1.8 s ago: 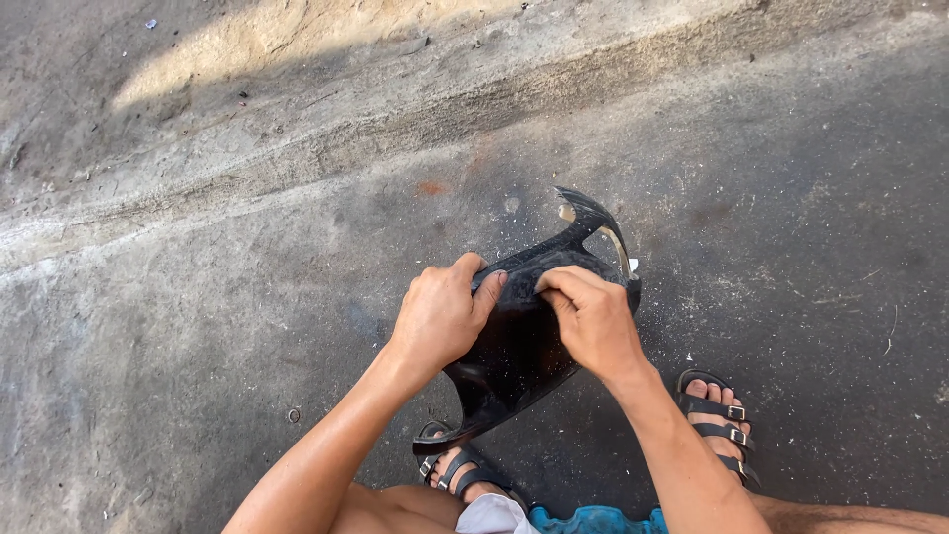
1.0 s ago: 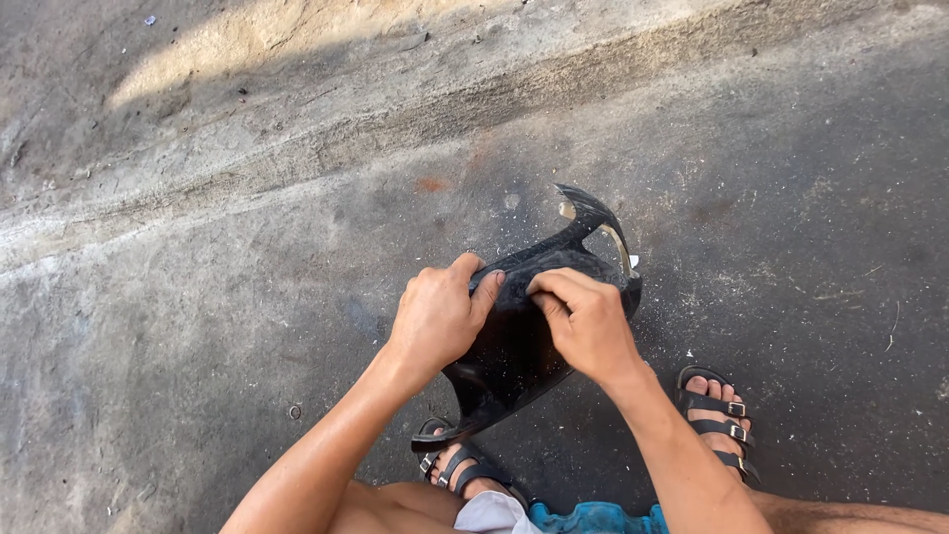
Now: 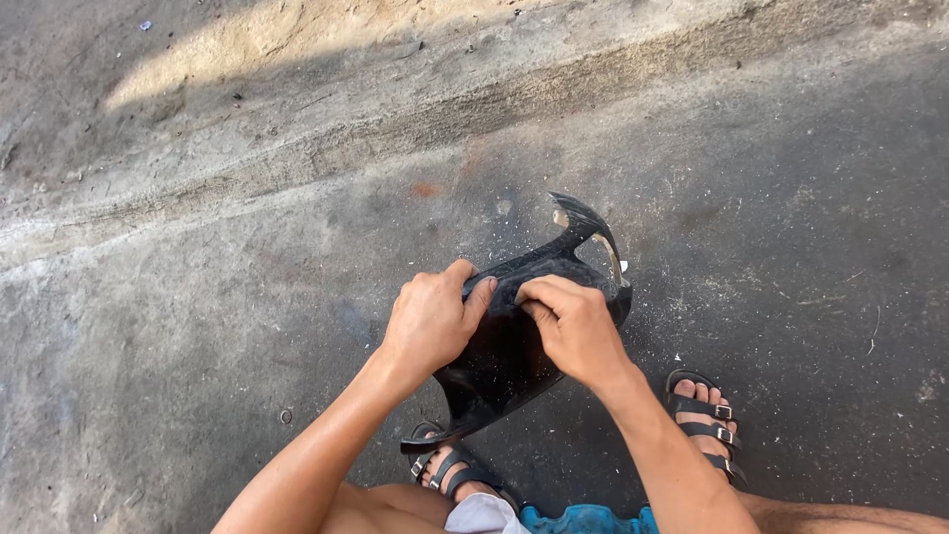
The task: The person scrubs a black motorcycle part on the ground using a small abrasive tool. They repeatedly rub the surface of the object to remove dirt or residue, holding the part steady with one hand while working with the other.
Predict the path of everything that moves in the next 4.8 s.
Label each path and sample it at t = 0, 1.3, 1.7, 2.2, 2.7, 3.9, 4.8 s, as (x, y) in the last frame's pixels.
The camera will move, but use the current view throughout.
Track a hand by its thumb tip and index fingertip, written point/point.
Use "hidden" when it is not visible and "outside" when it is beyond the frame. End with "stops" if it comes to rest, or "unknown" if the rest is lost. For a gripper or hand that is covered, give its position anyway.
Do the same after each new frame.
right hand: (531, 301)/(511, 303) (535, 303)/(514, 303) (545, 292)/(530, 291) (544, 294)/(529, 295) (540, 298)/(525, 299) (540, 296)/(525, 299) (531, 302)/(519, 306)

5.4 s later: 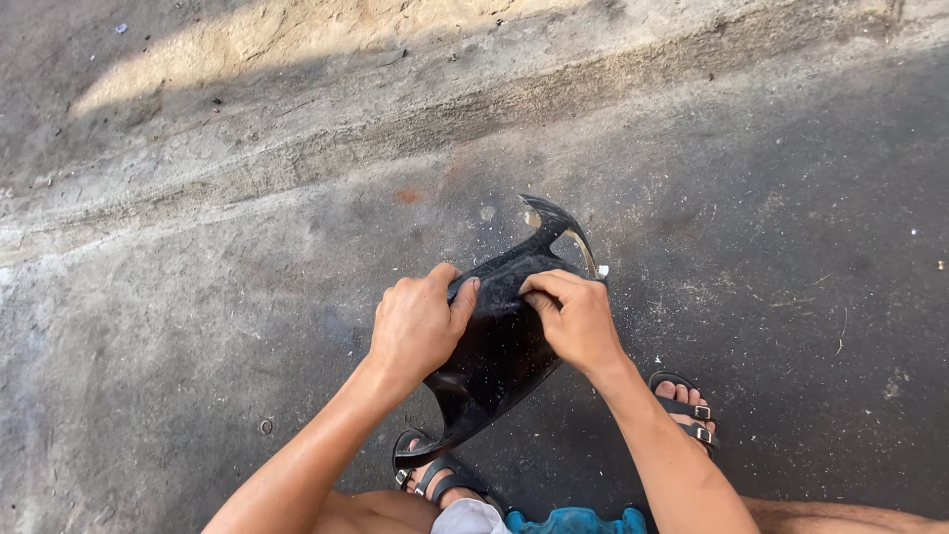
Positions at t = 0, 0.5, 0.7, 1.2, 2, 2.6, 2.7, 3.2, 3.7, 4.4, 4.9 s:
black motorcycle fairing: (495, 337) (495, 337) (496, 336) (497, 339) (495, 340) (495, 339) (494, 341) (494, 338) (494, 337) (508, 338) (513, 330)
small piece of sandpaper: (522, 295) (525, 294) (515, 302) (511, 306) (512, 304) (525, 296) (511, 309) (509, 306) (501, 311) (544, 268) (557, 254)
left hand: (472, 284)/(452, 289) (472, 286)/(453, 289) (474, 288)/(456, 291) (474, 288)/(456, 291) (472, 288)/(452, 291) (468, 286)/(451, 289) (469, 289)/(452, 293) (473, 287)/(454, 293) (471, 283)/(455, 292) (472, 298)/(466, 285) (529, 354)/(507, 263)
right hand: (530, 294)/(519, 294) (534, 295)/(522, 295) (523, 299)/(511, 301) (519, 304)/(508, 306) (523, 301)/(510, 302) (535, 298)/(524, 296) (518, 308)/(505, 309) (517, 305)/(504, 306) (510, 309)/(496, 314) (541, 268)/(544, 264) (559, 253)/(559, 251)

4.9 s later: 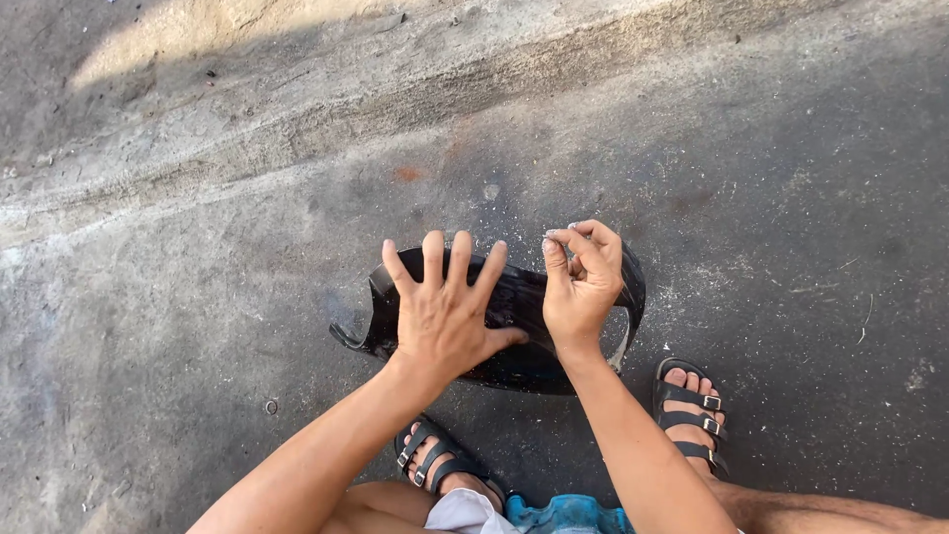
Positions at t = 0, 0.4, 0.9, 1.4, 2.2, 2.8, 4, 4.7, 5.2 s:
black motorcycle fairing: (501, 320) (501, 320) (475, 314) (449, 337) (443, 325) (439, 333) (442, 318) stops
small piece of sandpaper: (547, 239) (552, 238) (532, 251) (471, 267) (466, 268) (471, 278) (499, 269) (487, 269) (477, 280)
left hand: (520, 341)/(497, 249) (527, 328)/(496, 244) (418, 228)/(409, 236) (456, 209)/(441, 220) (446, 200)/(441, 213) (444, 192)/(432, 229) (429, 230)/(414, 238) (444, 240)/(426, 250) (447, 241)/(425, 253)
right hand: (549, 238)/(549, 235) (556, 238)/(556, 235) (535, 250)/(535, 250) (481, 267)/(472, 265) (475, 263)/(461, 266) (485, 278)/(470, 271) (505, 282)/(498, 267) (496, 270)/(482, 264) (483, 277)/(472, 276)

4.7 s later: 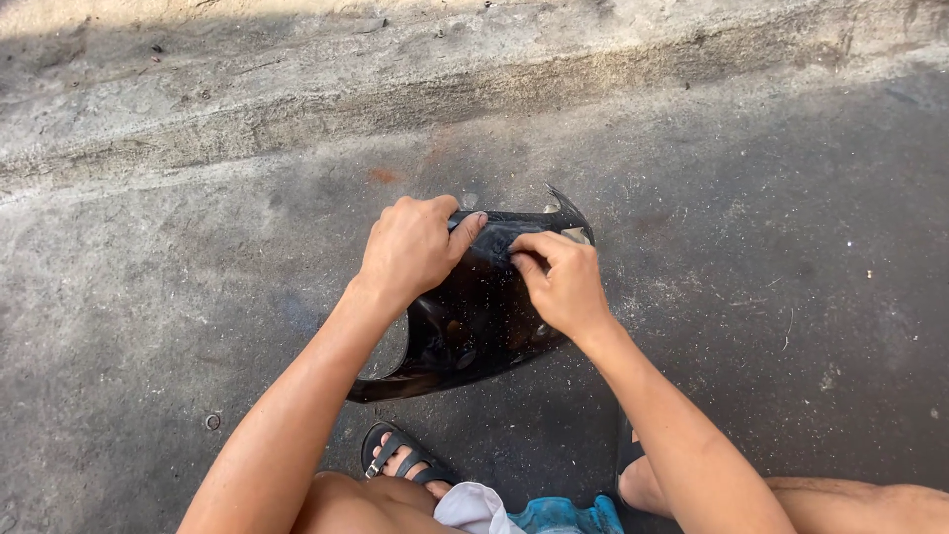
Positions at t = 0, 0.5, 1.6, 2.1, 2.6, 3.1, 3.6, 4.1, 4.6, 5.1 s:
black motorcycle fairing: (485, 303) (482, 304) (482, 305) (486, 309) (488, 306) (487, 307) (487, 306) (488, 306) (502, 304) (512, 292)
small piece of sandpaper: (512, 254) (504, 264) (501, 256) (501, 258) (515, 254) (504, 256) (497, 256) (505, 258) (555, 215) (555, 218)
left hand: (476, 219)/(447, 231) (480, 220)/(446, 234) (473, 217)/(446, 239) (472, 219)/(444, 244) (470, 220)/(444, 244) (472, 221)/(445, 241) (476, 221)/(449, 242) (471, 219)/(444, 240) (468, 229)/(448, 225) (523, 305)/(491, 224)
right hand: (520, 255)/(508, 248) (510, 261)/(500, 259) (508, 258)/(496, 253) (512, 263)/(496, 256) (526, 257)/(509, 250) (516, 260)/(500, 254) (508, 260)/(489, 252) (514, 263)/(499, 256) (555, 221)/(554, 217) (556, 217)/(557, 215)

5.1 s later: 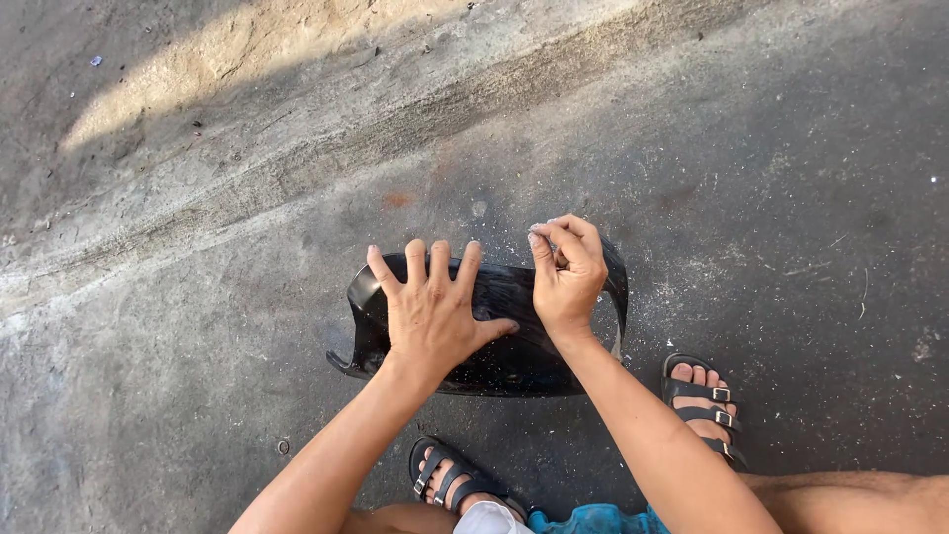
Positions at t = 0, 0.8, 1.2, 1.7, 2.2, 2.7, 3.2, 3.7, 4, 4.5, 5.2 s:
black motorcycle fairing: (498, 314) (463, 337) (448, 335) (450, 327) (450, 324) stops
small piece of sandpaper: (532, 233) (467, 293) (451, 299) (452, 288) (452, 296) (463, 289) (470, 278) (483, 269) (478, 282) (476, 278) (478, 261)
left hand: (513, 326)/(468, 250) (413, 240)/(400, 258) (408, 236)/(397, 248) stops
right hand: (534, 232)/(533, 230) (472, 292)/(464, 292) (458, 298)/(446, 296) (461, 285)/(447, 287) (458, 294)/(445, 296) (471, 288)/(455, 290) (480, 278)/(467, 280) (492, 270)/(479, 272) (486, 280)/(473, 280) (485, 275)/(471, 276) (485, 260)/(469, 263)

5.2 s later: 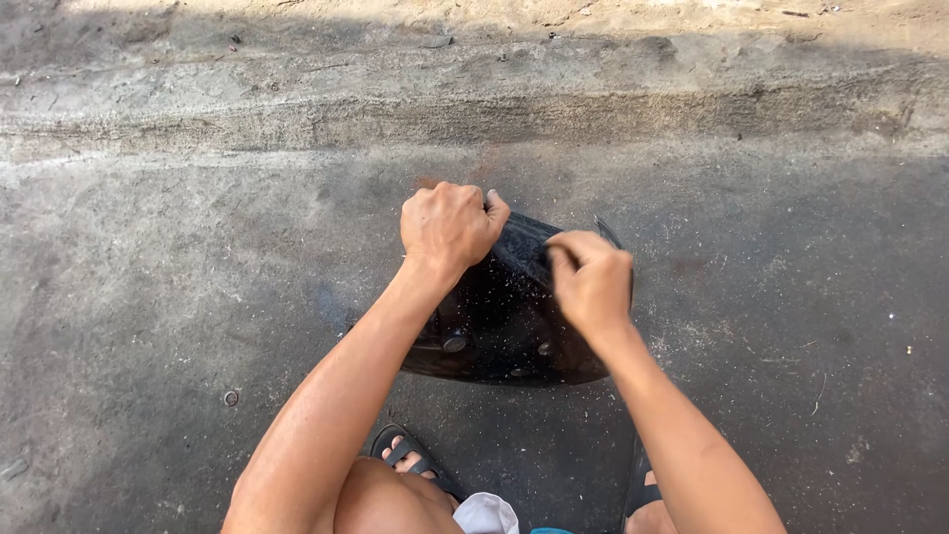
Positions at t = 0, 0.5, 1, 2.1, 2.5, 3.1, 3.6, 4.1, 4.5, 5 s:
black motorcycle fairing: (503, 304) (502, 304) (504, 305) (499, 305) (501, 302) (514, 322) (484, 323) (479, 306) (514, 285) (520, 311)
small piece of sandpaper: (550, 248) (546, 243) (556, 245) (530, 277) (556, 245) (606, 198) (574, 250) (559, 271) (600, 261) (589, 260)
left hand: (488, 200)/(467, 211) (487, 202)/(466, 215) (488, 201)/(468, 213) (483, 204)/(464, 215) (484, 201)/(463, 213) (499, 210)/(472, 221) (512, 212)/(490, 220) (509, 199)/(495, 191) (541, 425)/(575, 411) (520, 287)/(523, 222)
right hand: (556, 250)/(542, 247) (554, 246)/(540, 243) (562, 248)/(550, 246) (536, 278)/(523, 275) (563, 250)/(551, 247) (618, 205)/(611, 201) (581, 257)/(575, 245) (566, 279)/(556, 270) (603, 269)/(598, 260) (593, 266)/(587, 256)

